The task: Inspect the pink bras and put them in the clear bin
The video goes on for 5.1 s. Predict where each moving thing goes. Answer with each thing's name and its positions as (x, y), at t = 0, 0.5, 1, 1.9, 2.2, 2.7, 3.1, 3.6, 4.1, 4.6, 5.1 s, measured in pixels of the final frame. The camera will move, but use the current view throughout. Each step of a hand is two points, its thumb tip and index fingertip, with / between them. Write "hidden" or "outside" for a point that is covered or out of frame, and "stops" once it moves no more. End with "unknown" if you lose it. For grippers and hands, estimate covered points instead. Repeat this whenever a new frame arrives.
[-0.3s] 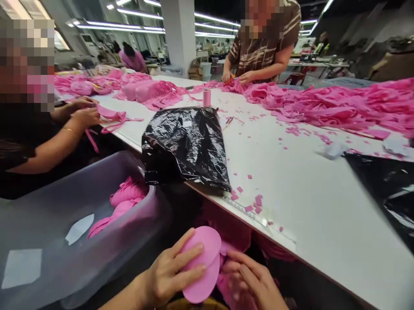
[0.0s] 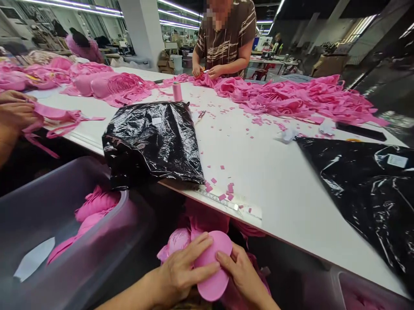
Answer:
pink oval foam pads: (213, 264) (191, 259) (209, 256) (222, 248) (225, 257) (230, 272) (225, 248) (228, 248) (231, 252) (228, 257) (227, 259)
left hand: (198, 273)/(216, 266) (163, 266)/(180, 246) (152, 153)/(155, 159) (208, 262)/(216, 251) (213, 262)/(218, 245) (228, 258)/(222, 258) (221, 236)/(212, 241) (228, 250)/(220, 250) (225, 250)/(220, 254) (225, 255)/(221, 245) (222, 254)/(220, 256)

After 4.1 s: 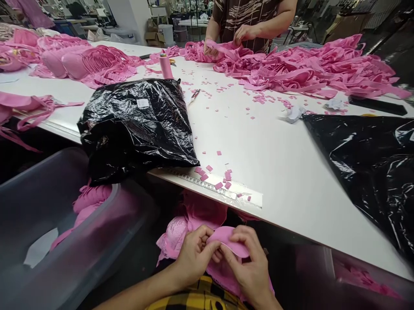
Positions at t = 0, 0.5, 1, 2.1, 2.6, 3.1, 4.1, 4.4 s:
pink lace bra: (204, 251) (204, 251) (204, 251) (204, 251) (204, 251) (208, 249) (217, 244) (219, 245)
pink oval foam pads: (228, 242) (226, 247) (225, 248) (218, 262) (236, 261) (292, 251) (283, 274) (254, 260)
left hand: (222, 240)/(218, 244) (222, 246)/(219, 234) (219, 244)/(218, 245) (215, 245)/(210, 249) (226, 240)/(221, 250) unknown
right hand: (224, 244)/(228, 236) (222, 248)/(229, 246) (220, 250)/(216, 245) (216, 266)/(210, 252) (230, 256)/(225, 253) (288, 247)/(285, 243) (275, 271)/(267, 268) (255, 258)/(246, 261)

